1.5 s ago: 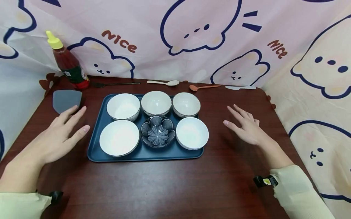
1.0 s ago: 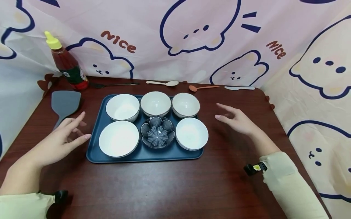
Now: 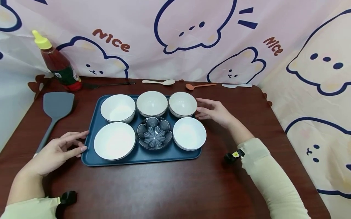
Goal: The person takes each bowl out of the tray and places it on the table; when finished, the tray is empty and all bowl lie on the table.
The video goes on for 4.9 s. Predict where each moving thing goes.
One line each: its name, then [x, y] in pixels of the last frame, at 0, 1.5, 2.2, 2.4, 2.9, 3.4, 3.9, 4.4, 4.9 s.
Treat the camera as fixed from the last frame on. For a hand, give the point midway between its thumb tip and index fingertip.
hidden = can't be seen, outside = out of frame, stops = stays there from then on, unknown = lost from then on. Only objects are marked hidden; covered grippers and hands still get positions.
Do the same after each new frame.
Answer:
small cream bowl with brown rim: [183, 105] [196, 97] [203, 96] stops
right hand: [193, 104] [204, 94] [210, 95] [211, 95] [218, 98] [210, 107] [199, 121] [195, 126] [197, 124]

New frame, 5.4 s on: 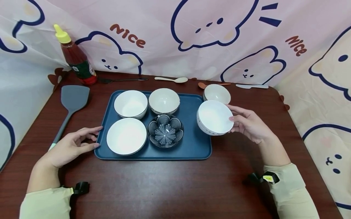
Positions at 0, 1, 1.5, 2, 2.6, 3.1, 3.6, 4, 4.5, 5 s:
white bowl with small patterns: [215, 118] [244, 92] [246, 95] [244, 100] stops
right hand: [223, 111] [253, 92] [254, 96] [252, 100] [254, 103] [257, 103] [245, 102] [228, 102] [197, 103] [180, 100]

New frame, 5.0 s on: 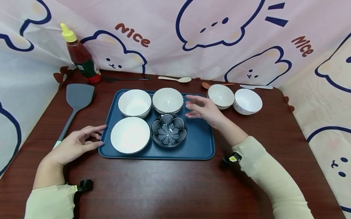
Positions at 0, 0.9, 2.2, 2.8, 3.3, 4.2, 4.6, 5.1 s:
cream bowl with scalloped rim: [168, 101] [168, 101] [186, 99] [204, 108] [222, 116] [226, 121] stops
right hand: [184, 100] [176, 97] [196, 97] [214, 105] [231, 112] [235, 117] stops

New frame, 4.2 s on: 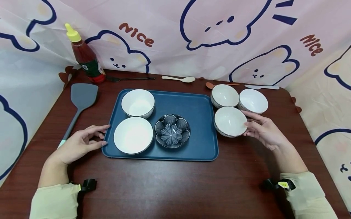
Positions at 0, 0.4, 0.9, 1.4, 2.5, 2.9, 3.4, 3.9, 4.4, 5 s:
dark blue flower-patterned bowl: [172, 131] [172, 131] [172, 131] [172, 131] [172, 131] [172, 131] [172, 131] [173, 131] [174, 130] [198, 123]
right hand: [240, 118] [239, 119] [239, 120] [245, 117] [215, 112] [195, 117] [183, 122] [180, 124] [182, 124] [208, 117]

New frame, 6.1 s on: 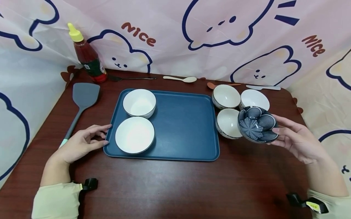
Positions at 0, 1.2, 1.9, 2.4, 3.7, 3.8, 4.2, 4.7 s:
dark blue flower-patterned bowl: [258, 125] [266, 129] stops
right hand: [269, 123] [278, 129] [275, 129] [283, 125] [218, 119] [213, 117] [192, 111] [168, 109]

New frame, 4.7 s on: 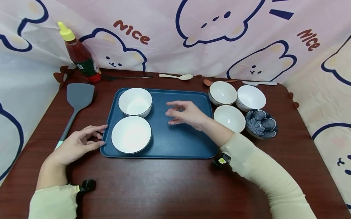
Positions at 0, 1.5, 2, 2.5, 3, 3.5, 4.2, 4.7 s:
white bowl with black rim: [135, 102] [147, 99] [158, 102] [172, 115] [185, 135] [207, 147] [231, 155] [235, 153]
right hand: [164, 108] [156, 94] [167, 97] [180, 108] [193, 124] [212, 135] [234, 142] [239, 142]

